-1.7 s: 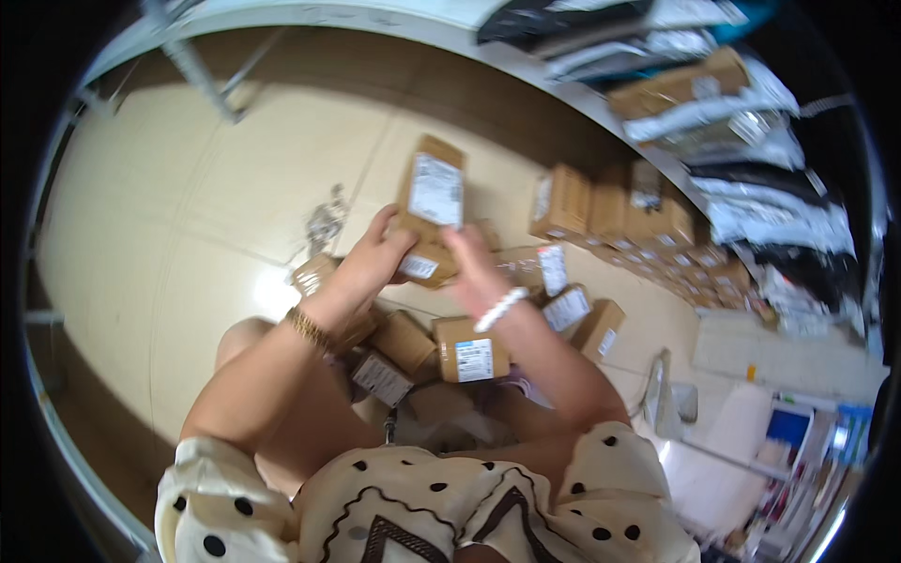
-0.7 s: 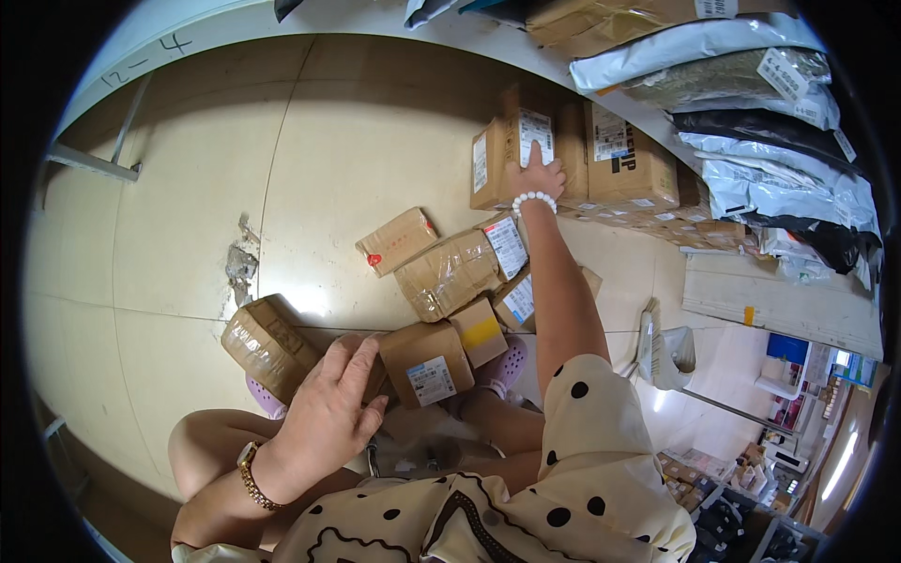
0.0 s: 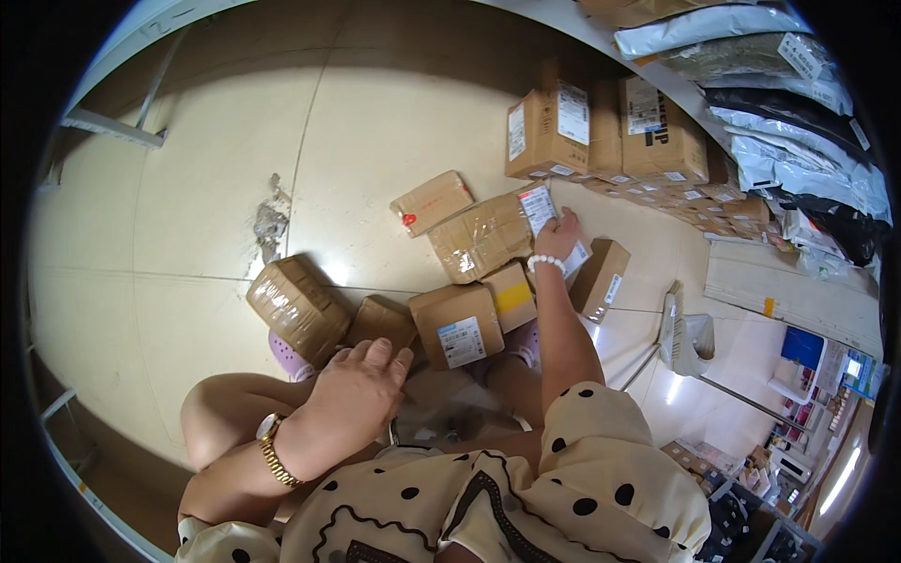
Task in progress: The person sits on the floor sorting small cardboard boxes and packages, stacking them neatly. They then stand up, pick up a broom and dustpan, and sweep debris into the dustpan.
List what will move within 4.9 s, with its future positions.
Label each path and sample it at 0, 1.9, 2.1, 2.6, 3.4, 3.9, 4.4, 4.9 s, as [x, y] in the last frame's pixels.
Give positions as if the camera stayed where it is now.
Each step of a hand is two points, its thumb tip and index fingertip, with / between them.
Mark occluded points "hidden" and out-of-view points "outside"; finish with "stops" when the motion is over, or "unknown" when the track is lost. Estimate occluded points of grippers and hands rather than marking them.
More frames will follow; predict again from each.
tape-wrapped cardboard box with white label: [300, 307] [318, 297] [350, 269] [467, 175] [498, 118] [500, 124] [493, 130] [501, 123]
left hand: [389, 395]/[402, 358] [387, 463]/[381, 463] [393, 464]/[388, 464] [389, 453]/[390, 444] [371, 419]/[372, 402] [371, 413]/[374, 397] [363, 411]/[370, 390] [363, 410]/[374, 390]
right hand: [552, 221]/[564, 207] [331, 321]/[339, 265] [373, 284]/[382, 247] [488, 192]/[504, 167] [478, 136]/[509, 111] [482, 149]/[490, 123] [462, 170]/[524, 170] [472, 148]/[532, 168]

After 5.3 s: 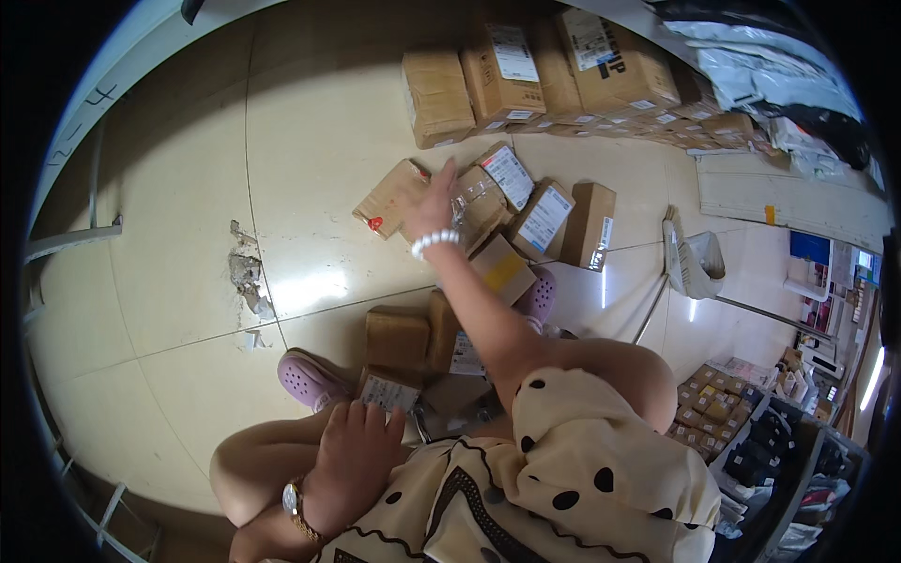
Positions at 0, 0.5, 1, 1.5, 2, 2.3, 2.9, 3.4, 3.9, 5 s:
chunky cardboard box with large white label: hidden hidden [588, 366] [585, 331] [593, 327] [613, 316] [550, 108] [522, 47] [511, 46] [511, 46]
long plain cardboard box with small sticker: [588, 225] [588, 225] [588, 225] [588, 225] [588, 225] [588, 225] [588, 225] [588, 225] [588, 225] [612, 196]
left hand: [390, 440]/[386, 417] [340, 322]/[331, 288] [397, 422]/[387, 407] [407, 381]/[403, 354] [434, 386]/[429, 353] [468, 366]/[464, 337] [461, 388]/[459, 382] [434, 411]/[440, 388] [440, 415]/[446, 382] [457, 382]/[460, 371]
right hand: [395, 191]/[455, 161] [589, 161]/[594, 119] [614, 355]/[620, 354] [581, 345]/[606, 347] [580, 308]/[591, 330] [624, 320]/[637, 327] [568, 122]/[597, 69] [512, 39]/[546, 15] [640, 189]/[648, 176] [646, 228]/[611, 210]

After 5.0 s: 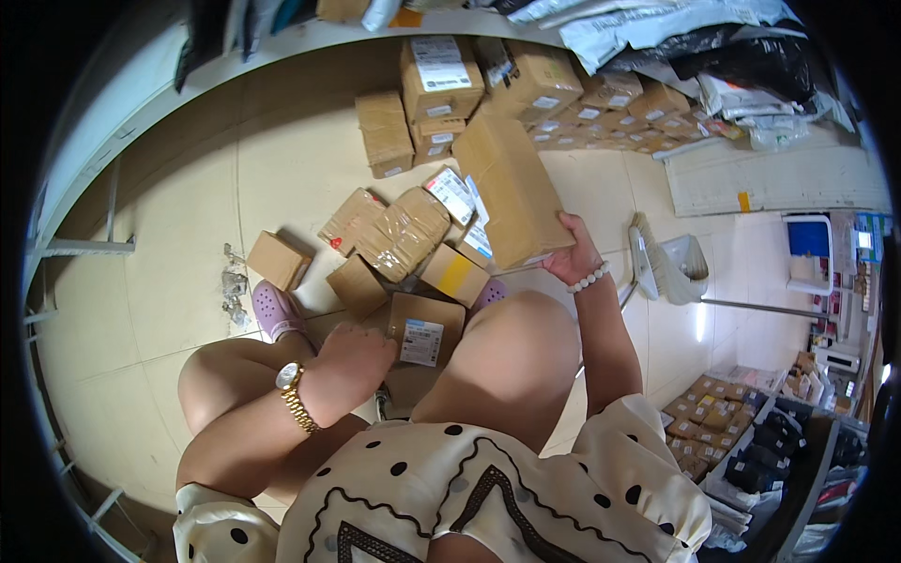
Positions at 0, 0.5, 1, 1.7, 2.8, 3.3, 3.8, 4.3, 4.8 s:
long plain cardboard box with small sticker: [512, 190] [480, 116] [480, 94] [466, 61] stops
slim cardboard box with blue and white label: [477, 242] [477, 242] [477, 242] [477, 242] [484, 224] [462, 193] [422, 79] [378, 164] [335, 195]
left hand: [377, 364]/[382, 356] [369, 368]/[373, 356] [372, 371]/[376, 361] [357, 384]/[366, 363] [359, 407]/[362, 386] [365, 350]/[368, 341] [355, 345]/[358, 335] [314, 212]/[278, 157] [327, 235]/[336, 181]
right hand: [559, 216]/[528, 208] [516, 165]/[541, 113] [496, 122]/[527, 89] [504, 65]/[516, 48] [475, 234]/[513, 233] [454, 227]/[496, 206] [439, 71]/[460, 68] [432, 199]/[417, 150] [392, 163]/[365, 167]

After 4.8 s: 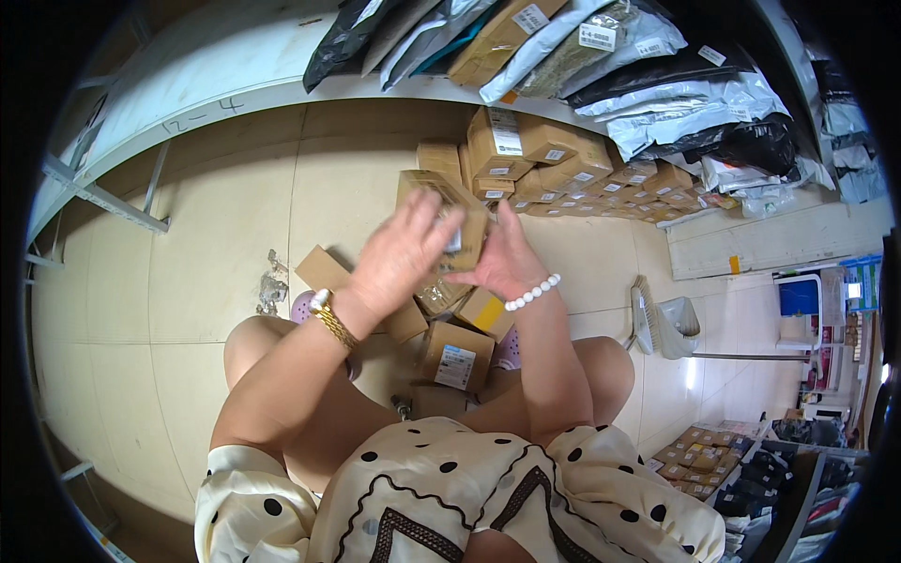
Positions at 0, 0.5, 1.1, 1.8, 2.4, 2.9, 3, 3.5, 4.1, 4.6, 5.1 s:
slim cardboard box with blue and white label: [443, 221] [500, 159] [508, 137] stops
small box with yellow tape: [487, 312] [487, 312] [487, 312] [487, 312] [487, 312] [487, 312] [487, 312] [487, 312] [472, 300] [491, 274] [420, 291]
long tape-wrapped parcel with red and white label: [441, 293] [441, 293] [441, 293] [441, 293] [441, 293] [459, 256] [449, 256] [448, 257] stops
left hand: [430, 251]/[458, 209] [438, 280]/[464, 244] [447, 297]/[460, 267] [421, 331]/[434, 317] [422, 394]/[422, 385] [416, 405]/[416, 401] [409, 409]/[408, 404] [412, 405]/[409, 398] [417, 417]/[413, 408] [406, 402]/[408, 392] [414, 317]/[420, 233]
right hand: [495, 207]/[461, 205] [493, 203]/[522, 165] [503, 144]/[525, 120] [509, 164]/[534, 137] [488, 281]/[489, 276] [449, 283]/[451, 292] [446, 281]/[444, 289] [452, 280]/[451, 291] [477, 325]/[498, 292] [526, 268]/[511, 272] [489, 260]/[434, 250]

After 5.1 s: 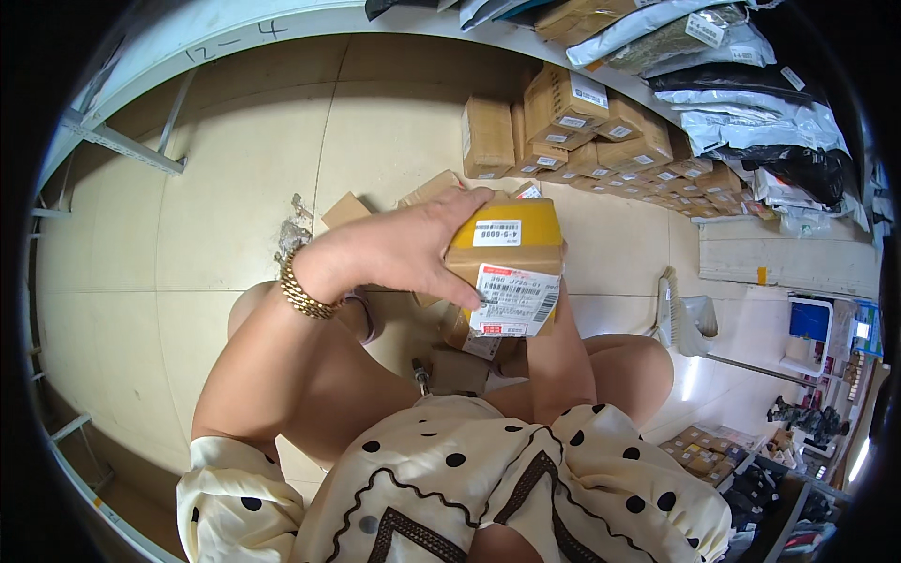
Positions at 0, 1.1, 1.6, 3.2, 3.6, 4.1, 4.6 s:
small box with yellow tape: [507, 263] [478, 153] [496, 122] [503, 108] [499, 114] [475, 112] [475, 112]
left hand: [476, 288]/[488, 192] [427, 370]/[433, 356] [428, 362]/[436, 342] [436, 353]/[441, 339] [435, 361]/[442, 342] [436, 373]/[444, 356] [422, 375]/[421, 359]
right hand: [559, 233]/[502, 214] [466, 163]/[498, 138] [448, 177]/[464, 153] [477, 135]/[482, 109] [482, 140]/[490, 112] [434, 168]/[434, 142] [359, 255]/[366, 225]

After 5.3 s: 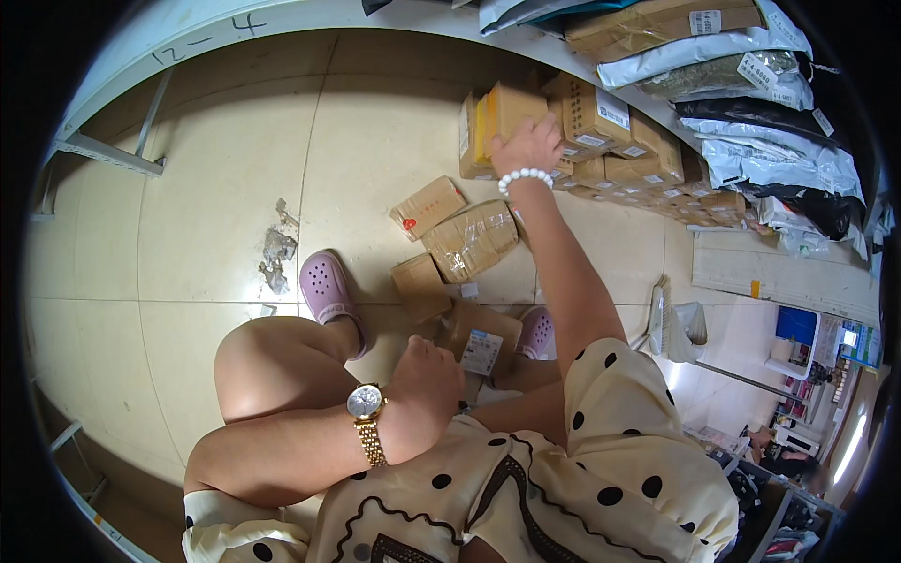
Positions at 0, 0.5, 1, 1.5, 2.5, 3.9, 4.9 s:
small brown box with shipping label: [421, 284] [421, 284] [421, 284] [421, 284] [417, 281] [539, 198] [514, 103]
flat cardboard box with red mark: [428, 207] [428, 207] [428, 207] [423, 208] [400, 219] stops
left hand: [426, 395]/[434, 375] [431, 398]/[440, 375] [432, 402]/[440, 377] [435, 406]/[441, 384] [433, 407]/[432, 390] [503, 203]/[468, 161] [505, 326]/[500, 254]
right hand: [498, 141]/[527, 122] [462, 172]/[467, 151] [466, 182]/[469, 169] [431, 208]/[455, 187] [405, 306]/[427, 277] [592, 211]/[540, 192] [494, 125]/[534, 87]

